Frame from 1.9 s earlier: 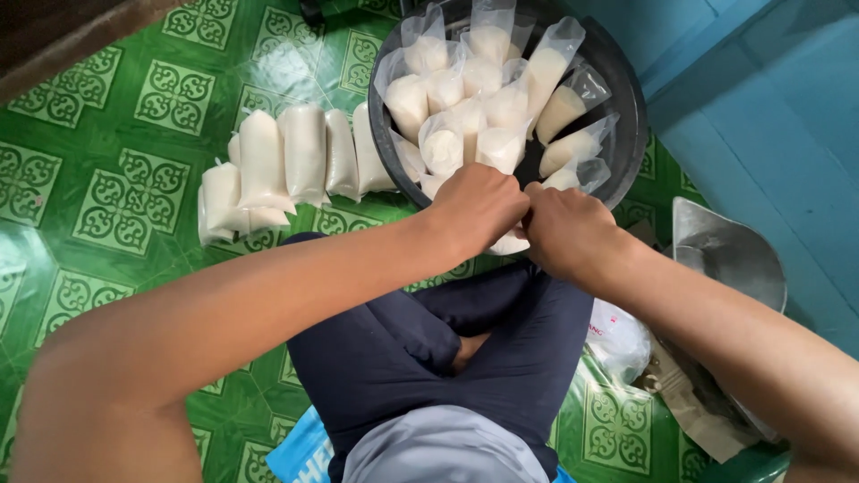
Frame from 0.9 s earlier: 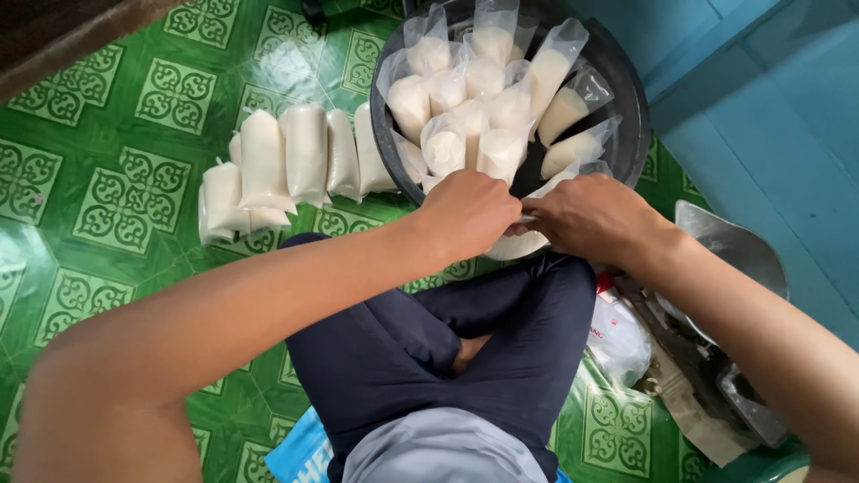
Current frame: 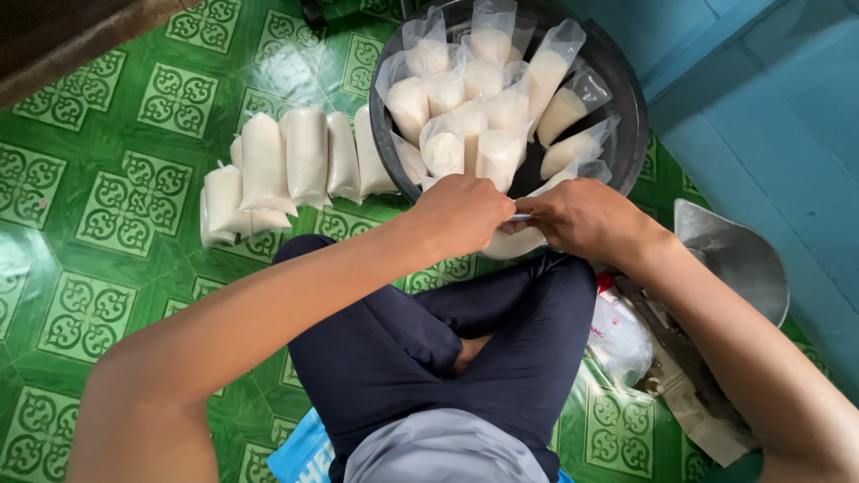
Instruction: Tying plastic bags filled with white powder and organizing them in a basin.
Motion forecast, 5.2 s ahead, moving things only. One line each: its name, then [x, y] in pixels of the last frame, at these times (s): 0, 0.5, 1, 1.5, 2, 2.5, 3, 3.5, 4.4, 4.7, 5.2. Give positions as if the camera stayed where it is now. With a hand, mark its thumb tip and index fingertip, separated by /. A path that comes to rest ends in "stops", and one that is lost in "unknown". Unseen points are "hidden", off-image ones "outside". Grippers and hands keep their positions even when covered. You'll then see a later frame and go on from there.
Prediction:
clear plastic bag of white powder: [514, 240] [516, 242] [515, 246] [513, 248] [514, 251] [509, 300] [510, 312] [502, 306] [641, 373] [607, 431] [492, 239]
left hand: [488, 208]/[474, 224] [489, 203]/[481, 223] [492, 205]/[475, 230] [486, 213]/[468, 233] [481, 216]/[465, 243] [505, 290]/[463, 311] [505, 290]/[475, 322] [495, 287]/[482, 299] outside [497, 434]/[505, 436] [466, 244]/[434, 258]
right hand: [529, 222]/[510, 208] [532, 219]/[538, 216] [533, 223]/[547, 229] [536, 224]/[551, 235] [549, 229]/[561, 239] [533, 282]/[593, 304] [542, 293]/[581, 317] [542, 316]/[549, 331] [549, 403]/[547, 416] [538, 329]/[558, 350] [526, 238]/[539, 244]

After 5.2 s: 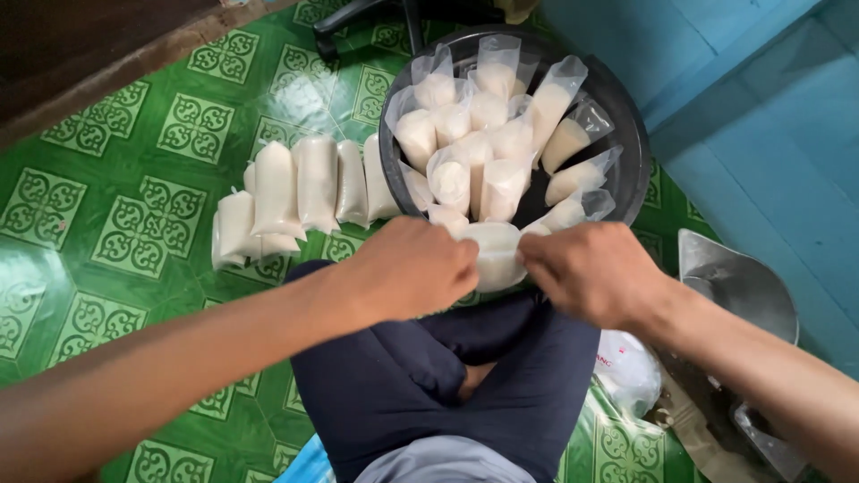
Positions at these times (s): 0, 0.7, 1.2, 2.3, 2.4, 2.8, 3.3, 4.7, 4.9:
clear plastic bag of white powder: [494, 258] [530, 271] [618, 425] [508, 238] [505, 237] [503, 235] [499, 240] [505, 244] [507, 244]
left hand: [469, 262]/[438, 275] [533, 240]/[507, 239] [535, 450]/[526, 439] [539, 252]/[485, 248] [527, 237]/[476, 242] [515, 223]/[473, 238] [490, 215]/[478, 240] [512, 229]/[502, 217] [511, 222]/[512, 218]
right hand: [526, 256]/[539, 262] [534, 286]/[538, 289] [573, 349]/[579, 357] [540, 220]/[543, 246] [536, 218]/[538, 244] [532, 216]/[531, 242] [540, 209]/[541, 236] [525, 213]/[528, 208] [522, 215]/[524, 209]

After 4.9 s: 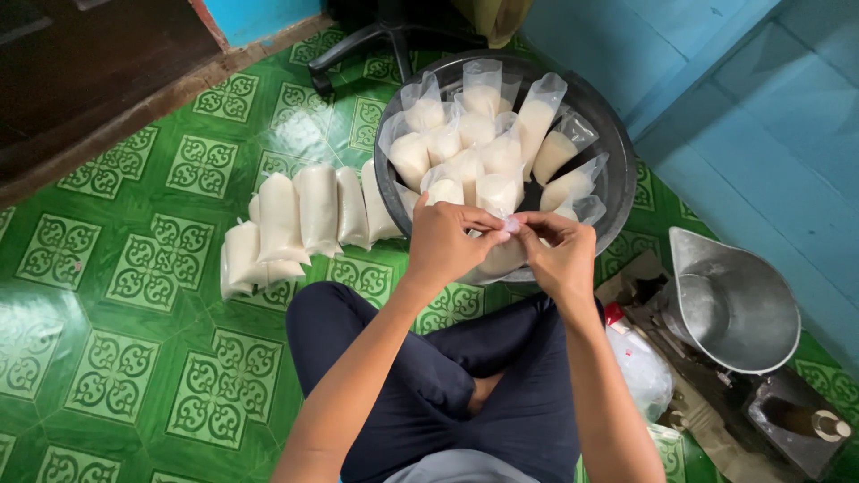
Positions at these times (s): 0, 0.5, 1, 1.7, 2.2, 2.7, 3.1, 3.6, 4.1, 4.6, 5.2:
clear plastic bag of white powder: [501, 255] [501, 255] [503, 256] [490, 261] [491, 258] [493, 249] [488, 263] [493, 276] [486, 255] [493, 253] [492, 259]
left hand: [503, 233]/[503, 229] [503, 233]/[500, 230] [503, 240]/[502, 231] [511, 235]/[508, 224] [507, 223]/[510, 218] [495, 214]/[495, 220] [495, 251]/[496, 245] [508, 222]/[498, 242] [495, 230]/[473, 226] [493, 226]/[479, 227] [499, 247]/[493, 239]
right hand: [513, 226]/[514, 220] [517, 224]/[512, 221] [519, 228]/[512, 232] [511, 240]/[510, 243] [509, 233]/[509, 242] [512, 245]/[521, 249] [513, 246]/[511, 246] [512, 251]/[523, 258] [511, 254]/[514, 258] [515, 239]/[528, 246] [513, 242]/[514, 244]

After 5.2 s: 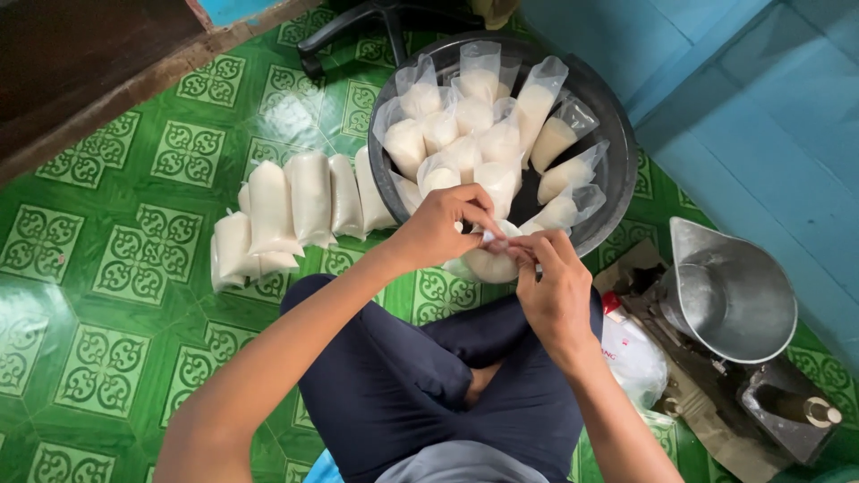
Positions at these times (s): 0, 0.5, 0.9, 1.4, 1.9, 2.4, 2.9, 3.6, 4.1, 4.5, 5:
left hand: [499, 247]/[494, 238] [494, 226]/[496, 240] [487, 229]/[490, 241] [480, 222]/[475, 234] [490, 223]/[491, 233] [494, 223]/[496, 230] [500, 228]/[485, 229] [505, 239]/[505, 236] [501, 233]/[496, 213] [508, 235]/[494, 221] [513, 236]/[518, 233]
right hand: [514, 242]/[515, 243] [507, 245]/[511, 246] [504, 247]/[513, 255] [508, 249]/[519, 260] [516, 245]/[530, 252] [515, 229]/[512, 252] [496, 247]/[508, 247] [512, 245]/[514, 242] [515, 236]/[509, 243] [512, 244]/[509, 245] [513, 237]/[514, 245]

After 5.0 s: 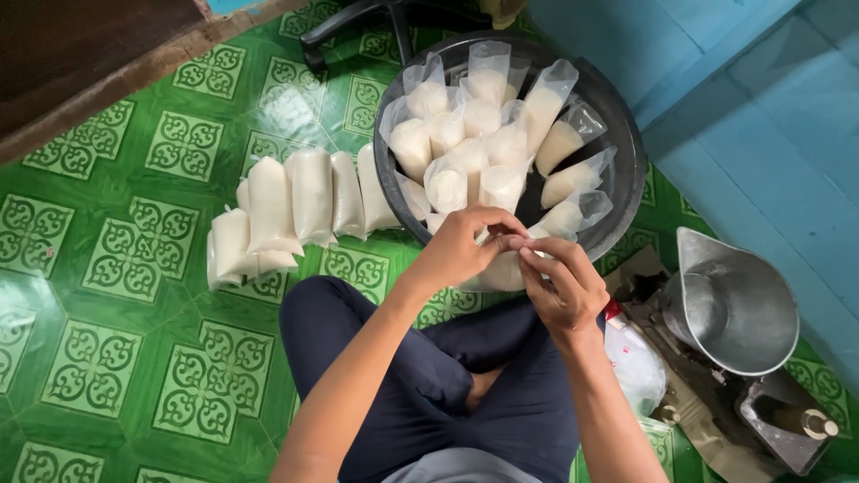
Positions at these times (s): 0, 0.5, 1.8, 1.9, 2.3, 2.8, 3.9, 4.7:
clear plastic bag of white powder: [498, 270] [505, 261] [507, 265] [508, 265] [505, 260] [507, 264] [636, 232] [545, 367]
left hand: [521, 242]/[527, 239] [508, 221]/[500, 230] [510, 240]/[503, 246] [510, 237]/[502, 245] [510, 237]/[498, 227] [527, 293]/[493, 235] [518, 410]/[497, 339] [592, 419]/[526, 320]
right hand: [522, 243]/[522, 251] [522, 244]/[528, 252] [520, 257]/[524, 260] [520, 259]/[525, 263] [523, 259]/[529, 262] [541, 296]/[513, 310] [597, 289]/[644, 180] [611, 309]/[534, 241]

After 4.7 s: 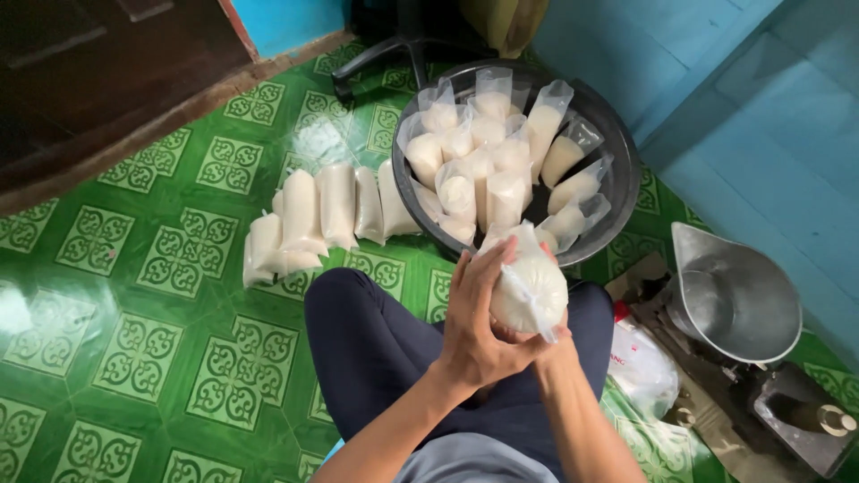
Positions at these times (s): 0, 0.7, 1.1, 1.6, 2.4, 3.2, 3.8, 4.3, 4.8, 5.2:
clear plastic bag of white powder: [528, 288] [596, 165] [630, 104] [456, 277] [296, 208] [300, 168] [311, 173] stops
left hand: [571, 336]/[511, 248] [527, 354]/[466, 266] [498, 375]/[479, 317] [401, 303]/[480, 329] [344, 255]/[315, 220] [341, 204]/[288, 181] [347, 211]/[314, 178] [373, 273]/[361, 259] stops
right hand: [575, 225]/[521, 194] [595, 188]/[609, 112] [634, 144]/[622, 65] [472, 307]/[450, 274] [444, 311]/[444, 256] [521, 354]/[526, 320] [505, 346]/[507, 318] [488, 304]/[481, 282] [515, 186]/[524, 156] [511, 188]/[520, 163]

